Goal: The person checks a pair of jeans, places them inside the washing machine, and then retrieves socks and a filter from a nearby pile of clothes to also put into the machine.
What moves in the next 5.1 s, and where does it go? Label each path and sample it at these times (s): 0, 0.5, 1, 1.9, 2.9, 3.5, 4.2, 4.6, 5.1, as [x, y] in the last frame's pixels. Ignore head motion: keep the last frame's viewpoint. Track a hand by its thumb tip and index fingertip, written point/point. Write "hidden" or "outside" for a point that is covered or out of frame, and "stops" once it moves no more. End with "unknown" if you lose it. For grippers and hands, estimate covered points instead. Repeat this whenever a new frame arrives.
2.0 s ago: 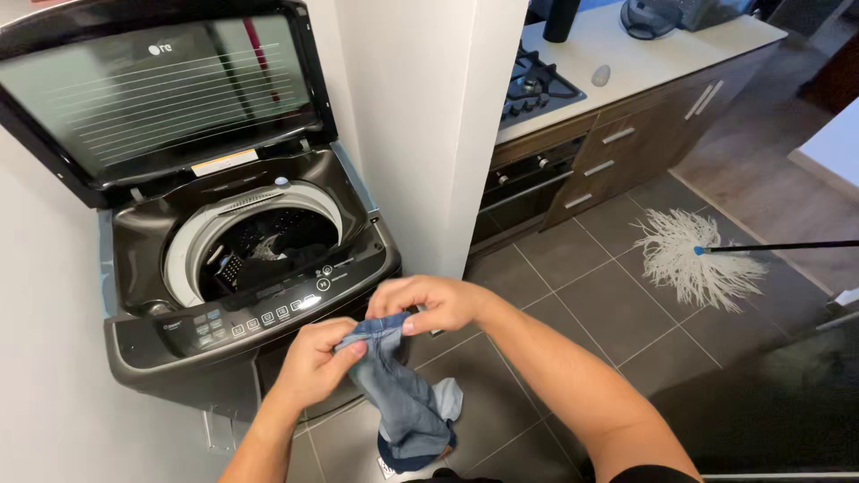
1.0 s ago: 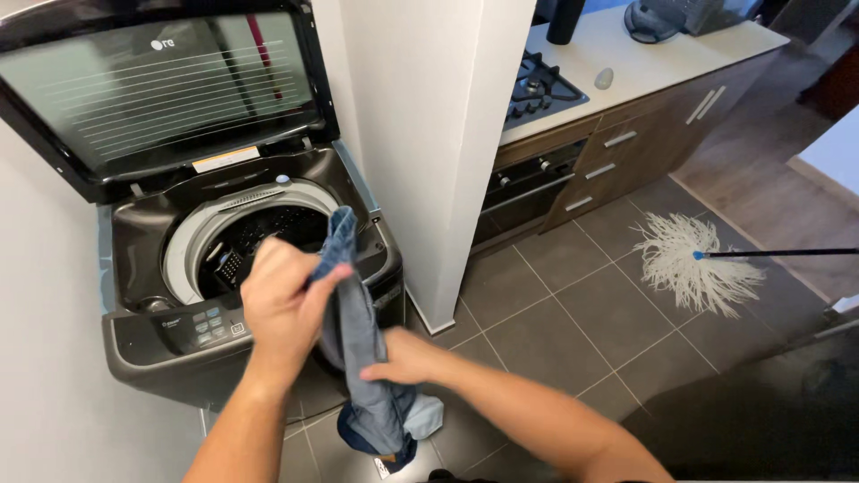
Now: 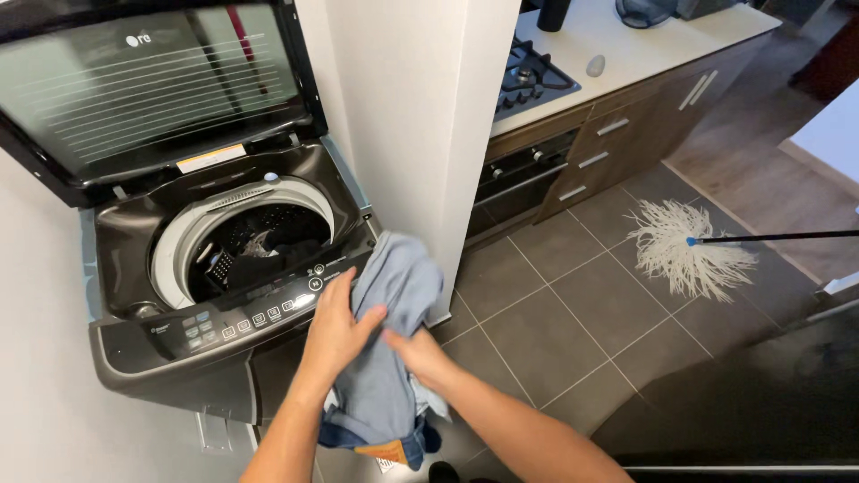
blue denim jeans: [381, 356] [373, 332] [360, 312] [341, 302] [406, 365] [417, 338] [391, 346] [418, 354] [395, 379]
left hand: [379, 310]/[350, 270] [344, 392]/[319, 397] [225, 313]/[246, 286] [362, 291]/[343, 236] [387, 378]/[361, 338] [366, 331]/[365, 354] [362, 261]/[377, 262] [409, 335]/[409, 343] [395, 325]/[403, 346]
right hand: [382, 332]/[383, 309] [419, 274]/[388, 268] [484, 264]/[453, 255] [372, 358]/[368, 358] [416, 274]/[414, 285] [468, 246]/[465, 232] [437, 309]/[423, 298] [431, 272]/[425, 265] [423, 357]/[429, 339]

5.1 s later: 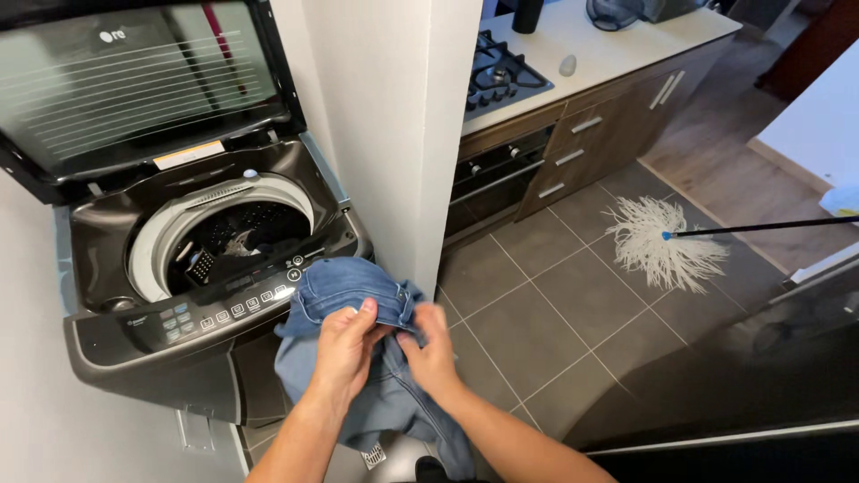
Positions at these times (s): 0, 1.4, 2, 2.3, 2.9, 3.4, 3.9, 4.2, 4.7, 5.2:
blue denim jeans: [372, 356] [378, 352] [391, 347] [380, 350] [385, 359] [378, 353] [397, 367] [396, 367] [397, 364] [383, 361]
left hand: [371, 303]/[379, 323] [325, 309]/[325, 295] [376, 351]/[366, 342] [310, 316]/[317, 326] [369, 338]/[373, 330] [298, 320]/[313, 328] [383, 350]/[384, 340] [377, 367]/[386, 363] [375, 362]/[387, 348] [339, 314]/[325, 336]
right hand: [399, 335]/[405, 318] [387, 297]/[390, 256] [384, 279]/[381, 292] [391, 331]/[403, 311] [370, 310]/[361, 316] [408, 281]/[398, 294] [382, 316]/[363, 329] [393, 335]/[374, 335] [394, 338]/[371, 334] [378, 303]/[389, 313]

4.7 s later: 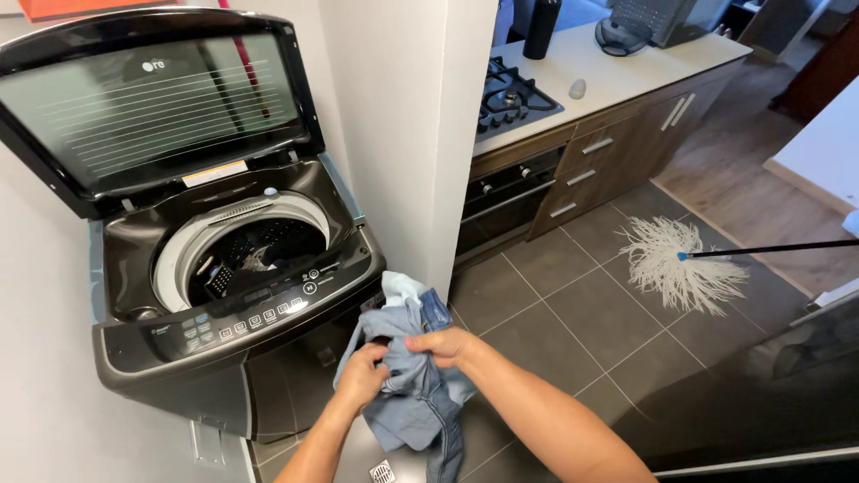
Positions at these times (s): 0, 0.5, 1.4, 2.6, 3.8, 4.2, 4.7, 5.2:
blue denim jeans: [408, 376] [394, 371] [403, 367] [347, 377] [378, 382] [353, 398] [370, 387] [399, 381]
left hand: [386, 373]/[398, 360] [353, 322]/[340, 343] [357, 308]/[333, 289] [308, 309]/[310, 327] [374, 352]/[353, 369] [350, 363]/[342, 380] [339, 372]/[334, 382] [363, 350]/[350, 369]
right hand: [405, 348]/[383, 345] [391, 314]/[401, 325] [423, 286]/[416, 287] [393, 311]/[386, 302] [407, 308]/[378, 318] [370, 348]/[371, 346] [361, 310]/[361, 312] [364, 305]/[369, 314]

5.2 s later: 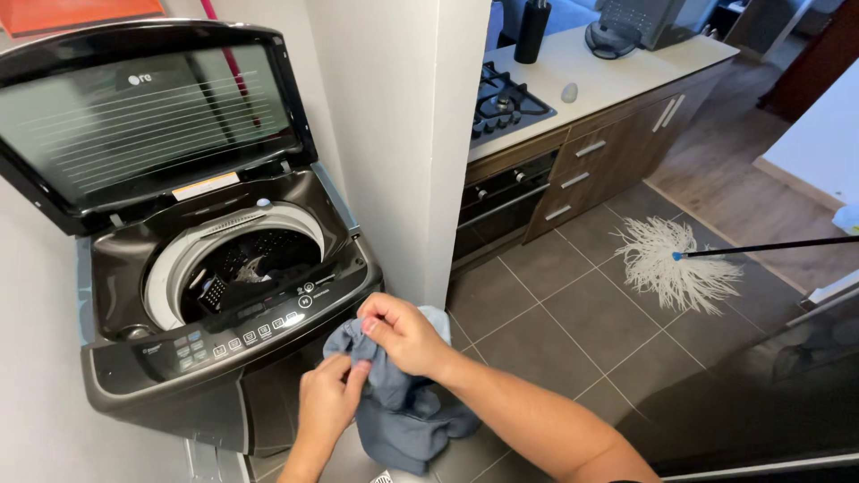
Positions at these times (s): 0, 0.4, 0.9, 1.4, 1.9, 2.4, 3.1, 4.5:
blue denim jeans: [400, 398] [380, 375] [373, 427] [397, 415] [409, 377] [407, 400] [390, 413] [331, 444]
left hand: [362, 367]/[349, 387] [324, 348]/[332, 350] [355, 366]/[350, 374] [373, 372]/[368, 377] [361, 383]/[354, 389] [375, 366]/[374, 368] [344, 349]/[342, 370] [276, 372]/[280, 396]
right hand: [362, 323]/[368, 332] [400, 295]/[402, 307] [369, 357]/[380, 366] [391, 358]/[393, 361] [413, 275]/[415, 283] [390, 324]/[397, 333] [374, 347]/[364, 332] [344, 424]/[331, 425]

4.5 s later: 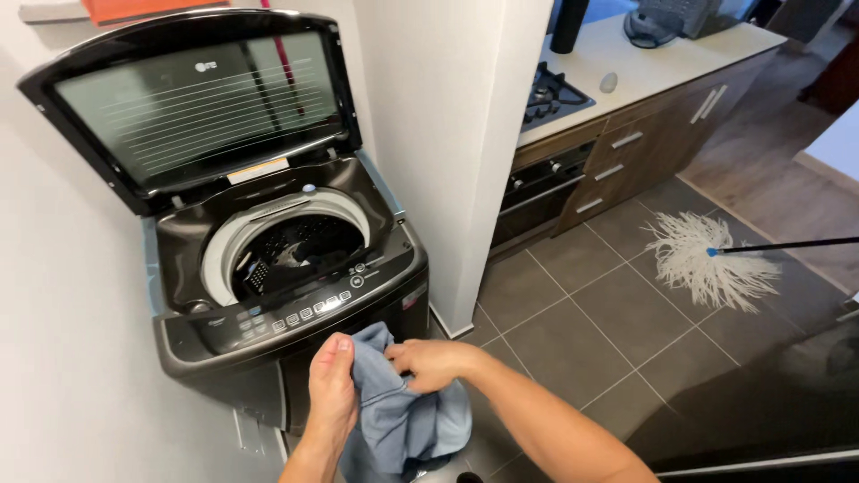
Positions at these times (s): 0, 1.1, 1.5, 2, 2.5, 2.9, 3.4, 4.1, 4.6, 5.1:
blue denim jeans: [396, 409] [404, 389] [421, 390] [395, 396] [387, 388] [428, 410] [432, 416] [369, 371] [373, 331] [424, 377]
left hand: [345, 339]/[350, 362] [339, 365]/[324, 350] [385, 350]/[379, 356] [345, 334]/[351, 340] [345, 359]/[349, 347] [392, 449]/[358, 413] [381, 393]/[386, 391] [343, 315]/[341, 319] [219, 284]/[236, 285] [380, 365]/[375, 366]
right hand: [405, 392]/[392, 393] [377, 343]/[383, 347] [389, 341]/[395, 345] [389, 345]/[408, 348] [384, 332]/[385, 342] [372, 382]/[402, 351] [370, 399]/[388, 374] [394, 358]/[398, 332] [445, 293]/[449, 305] [398, 335]/[412, 336]

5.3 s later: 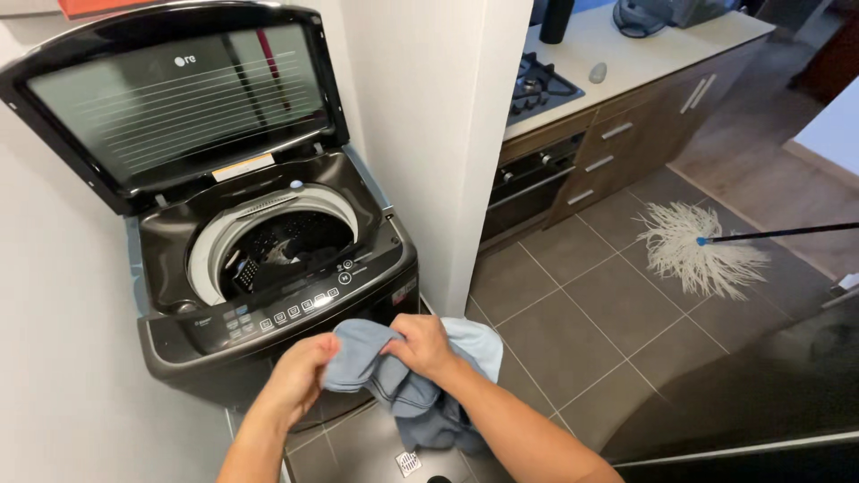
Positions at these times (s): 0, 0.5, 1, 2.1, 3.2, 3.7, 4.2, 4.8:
blue denim jeans: [409, 382] [388, 388] [389, 363] [410, 365] [409, 393] [414, 409] [401, 414] [407, 429]
left hand: [341, 359]/[342, 362] [365, 362]/[365, 360] [263, 321]/[276, 322] [394, 387]/[383, 355] [378, 364]/[372, 363] [382, 386]/[356, 399] [333, 368]/[324, 385] [355, 354]/[351, 377]
right hand: [376, 347]/[393, 339] [380, 351]/[407, 347] [405, 331]/[412, 320] [432, 307]/[430, 305] [389, 329]/[396, 343] [387, 350]/[414, 359] [400, 369]/[422, 369] [376, 381]/[386, 390]

